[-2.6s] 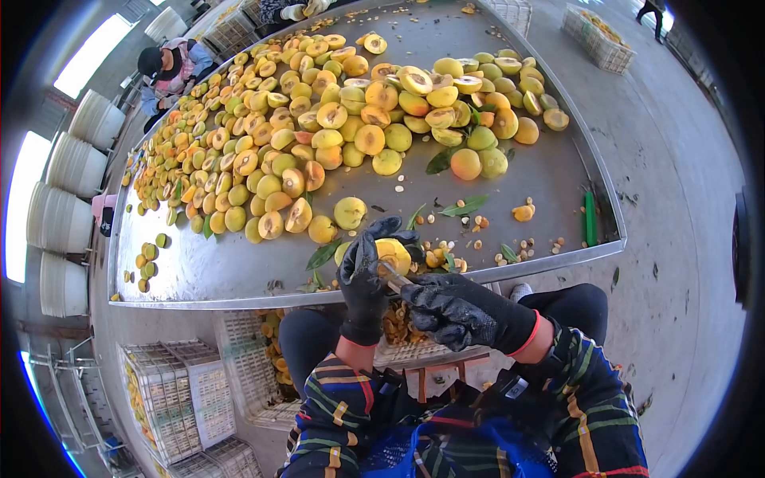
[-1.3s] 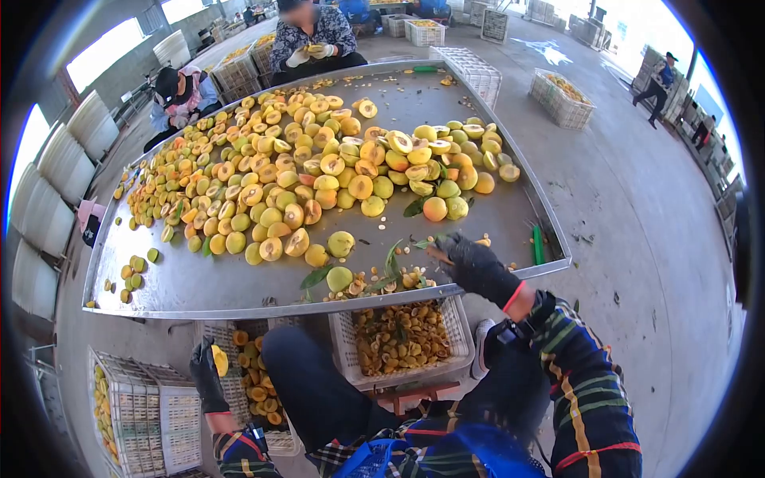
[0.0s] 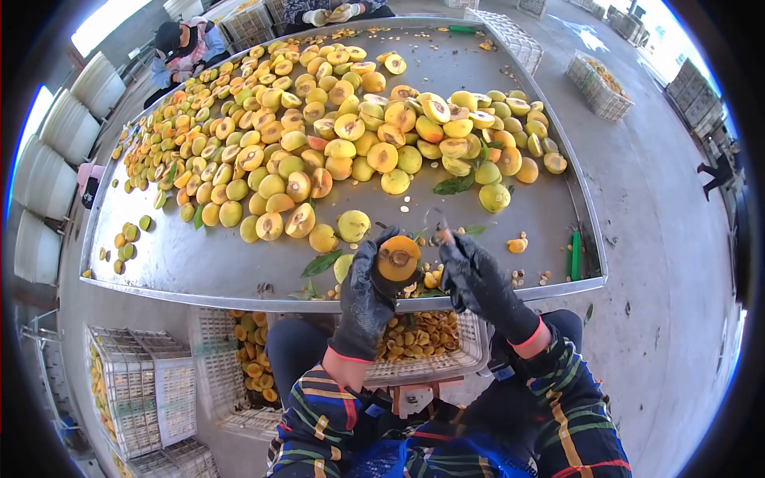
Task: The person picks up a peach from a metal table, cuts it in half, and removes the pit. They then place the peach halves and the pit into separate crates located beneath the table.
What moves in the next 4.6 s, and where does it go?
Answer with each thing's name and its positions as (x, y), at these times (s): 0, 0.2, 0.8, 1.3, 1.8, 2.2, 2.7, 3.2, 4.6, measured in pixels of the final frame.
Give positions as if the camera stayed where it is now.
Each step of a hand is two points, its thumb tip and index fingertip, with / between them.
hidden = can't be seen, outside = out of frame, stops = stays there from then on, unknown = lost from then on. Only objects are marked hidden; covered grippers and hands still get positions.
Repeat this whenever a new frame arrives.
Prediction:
pitting knife: (445, 233) (418, 258) (399, 275) (394, 283) (396, 284) (411, 277) (403, 286) (403, 287) (409, 295)
orange peach half: (398, 258) (403, 257) (383, 267) (380, 272) (382, 272) (382, 264) (382, 272) (384, 271) (394, 279)
left hand: (365, 244)/(393, 233) (372, 240)/(402, 229) (352, 247)/(380, 233) (352, 247)/(385, 243) (361, 246)/(391, 244) (356, 243)/(391, 231) (372, 249)/(397, 245) (396, 261)/(388, 243) (392, 243)/(422, 260)
right hand: (447, 254)/(437, 245) (429, 281)/(427, 264) (406, 298)/(411, 268) (401, 308)/(406, 280) (406, 308)/(405, 286) (416, 290)/(408, 300) (406, 301)/(405, 313) (407, 307)/(407, 302) (422, 305)/(420, 328)

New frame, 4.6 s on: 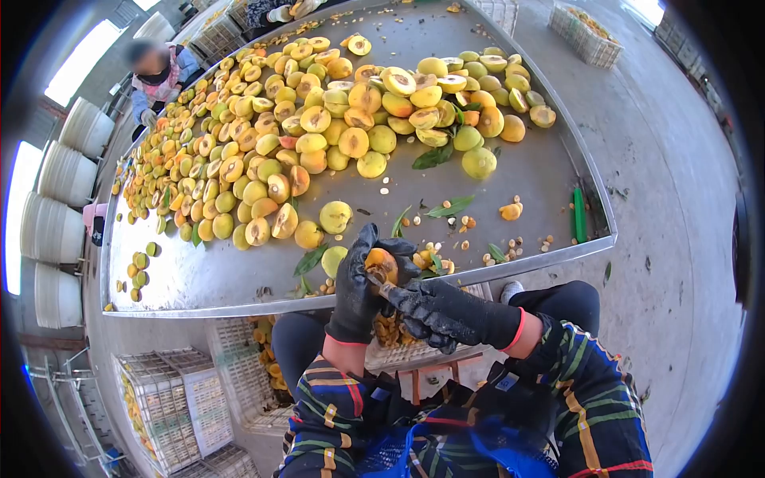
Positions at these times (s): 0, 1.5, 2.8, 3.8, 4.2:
pitting knife: (381, 284) (387, 305) hidden (399, 210) (396, 205)
yellow peach half: (336, 216) (336, 216) (336, 210) (379, 246) (368, 237)
left hand: (360, 232)/(397, 244) (354, 238)/(404, 245) (254, 291)/(280, 271) (355, 236)/(373, 224) (322, 230)/(351, 219)
right hand: (395, 294)/(398, 317) (406, 315)/(392, 323) (330, 227)/(329, 194) (388, 239)/(390, 208) (376, 231)/(379, 201)

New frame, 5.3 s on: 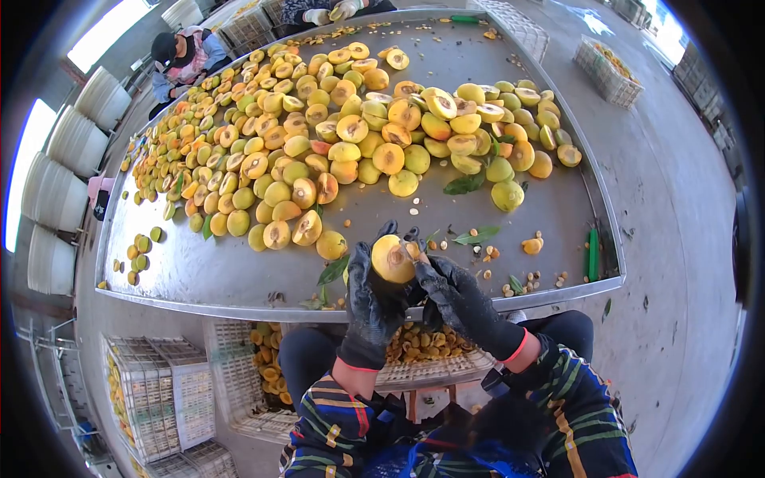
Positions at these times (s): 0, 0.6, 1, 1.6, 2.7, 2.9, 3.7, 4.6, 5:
pitting knife: (416, 253) (411, 273) (404, 280) (400, 293) (413, 298) (407, 298) (416, 302) (411, 309) (433, 359)
yellow peach half: (393, 258) (393, 264) (392, 270) (390, 276) (409, 282) (411, 281) (411, 283) (404, 279) (266, 310)
left hand: (354, 249)/(396, 235) (354, 248)/(394, 234) (354, 253)/(394, 237) (392, 266)/(395, 248) (401, 261)/(419, 259) (400, 261)/(422, 261) (409, 269)/(417, 256) (375, 250)/(416, 244) (222, 299)/(254, 271)
right hand: (424, 272)/(412, 278) (420, 298)/(421, 274) (410, 302)/(413, 282) (407, 313)/(404, 296) (423, 315)/(425, 307) (417, 315)/(418, 307) (413, 326)/(413, 314) (418, 319)/(407, 328) (429, 370)/(433, 355)

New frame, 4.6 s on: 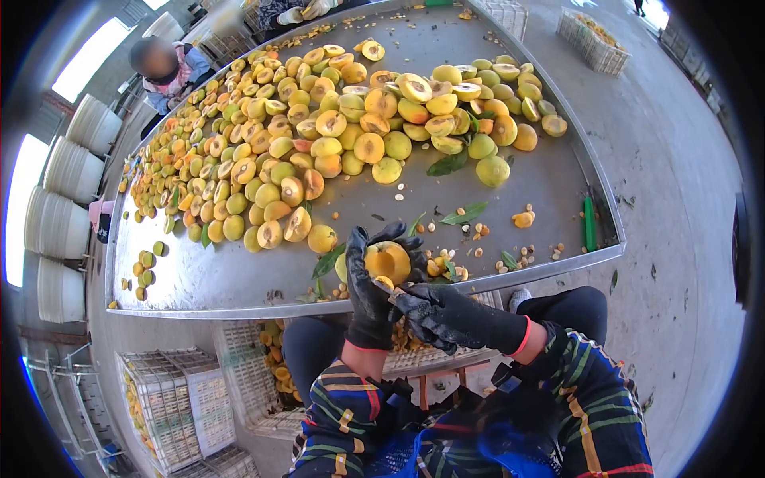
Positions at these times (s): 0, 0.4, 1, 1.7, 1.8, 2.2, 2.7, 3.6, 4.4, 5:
pitting knife: (396, 293) (431, 343) (424, 301) (409, 228) (396, 236) (412, 247) (387, 270) (385, 283) (392, 284) (391, 286)
yellow peach half: (387, 263) (256, 307) hidden hidden hidden hidden hidden hidden hidden hidden
green-yellow peach half: (342, 266) (342, 266) (363, 254) (389, 239) (390, 251) (389, 241) (379, 261) (380, 269) (384, 272) (387, 272)
left hand: (356, 237)/(397, 228) (215, 298)/(243, 269) (188, 346)/(191, 329) (352, 252)/(384, 231) (352, 247)/(380, 226) (343, 241)/(369, 216) (334, 246)/(373, 227) (344, 251)/(379, 243) (361, 242)/(393, 249) (359, 239)/(400, 252)
right hand: (403, 302)/(394, 312) (428, 355)/(431, 339) (329, 278)/(334, 251) (387, 249)/(383, 230) (387, 256)/(391, 229) (418, 264)/(417, 248) (396, 293)/(396, 270) (388, 306)/(392, 289) (396, 305)/(402, 300) (396, 301)/(394, 312)

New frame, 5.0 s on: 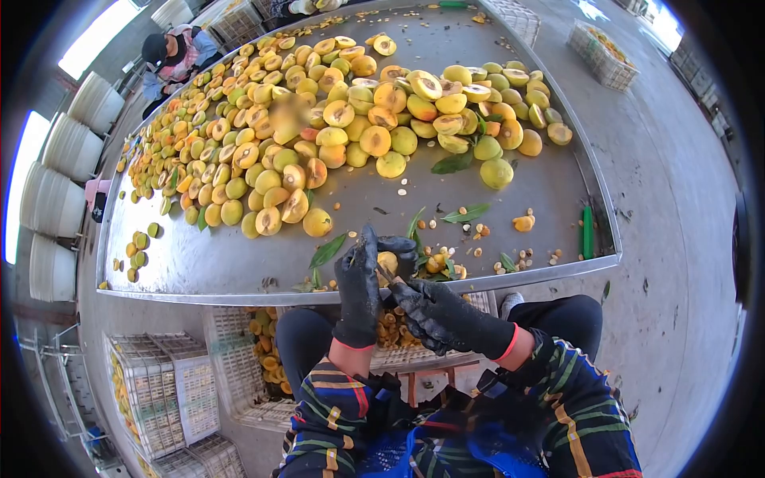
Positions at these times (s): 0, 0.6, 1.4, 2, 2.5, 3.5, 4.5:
pitting knife: (392, 280) (395, 278) (406, 303) (449, 190) (426, 191) (388, 194) (397, 274)
green-yellow peach half: (386, 265) (389, 266) (388, 279) (228, 326) hidden hidden hidden
yellow-orange peach half: (374, 141) (374, 141) (374, 141) (374, 141) (375, 160) (377, 209) (377, 261)
left hand: (363, 230)/(402, 246) (373, 240)/(403, 247) (372, 239)/(400, 249) (195, 302)/(232, 293) (188, 301)/(202, 287) (309, 248)/(318, 230) (340, 239)/(387, 222)
right hand: (397, 294)/(393, 305) (407, 284)/(406, 308) (406, 312)/(415, 317) (436, 211)/(439, 186) (373, 146)/(368, 115) (375, 219)/(379, 201) (401, 295)/(408, 263)

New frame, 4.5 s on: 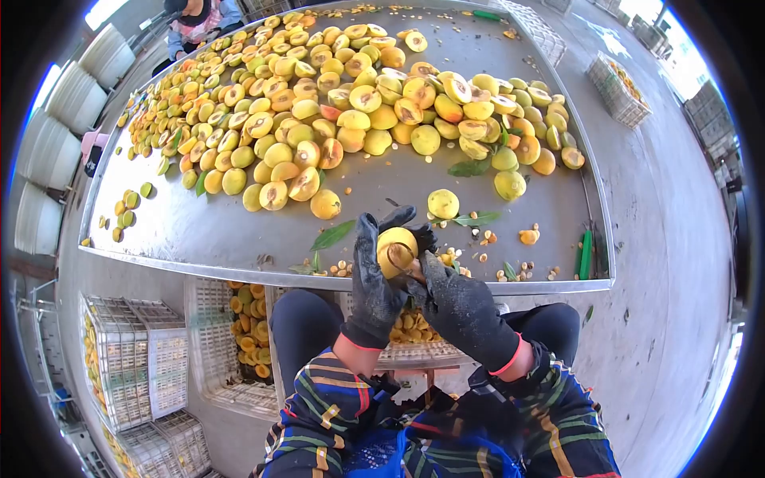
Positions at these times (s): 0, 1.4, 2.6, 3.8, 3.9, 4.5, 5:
pitting knife: (412, 268) (409, 293) (420, 240) (405, 259) (402, 260) (391, 268) (392, 272)
yellow-orange peach half: (396, 251) (402, 266) hidden hidden hidden hidden hidden
pale yellow peach half: (442, 203) (442, 203) (397, 259) (385, 250) (383, 251) (380, 252) (380, 257)
left hand: (362, 223)/(410, 214) (384, 225)/(424, 237) (373, 233)/(411, 228) (359, 228)/(391, 213) (363, 232)/(391, 216) (354, 230)/(389, 223) (360, 225)/(400, 235)
right hand: (414, 289)/(425, 258) (412, 311)/(406, 304) (415, 254)/(401, 245) (399, 278)/(410, 271) (395, 278)/(406, 273) (387, 286)/(393, 281) (392, 301)/(378, 297)

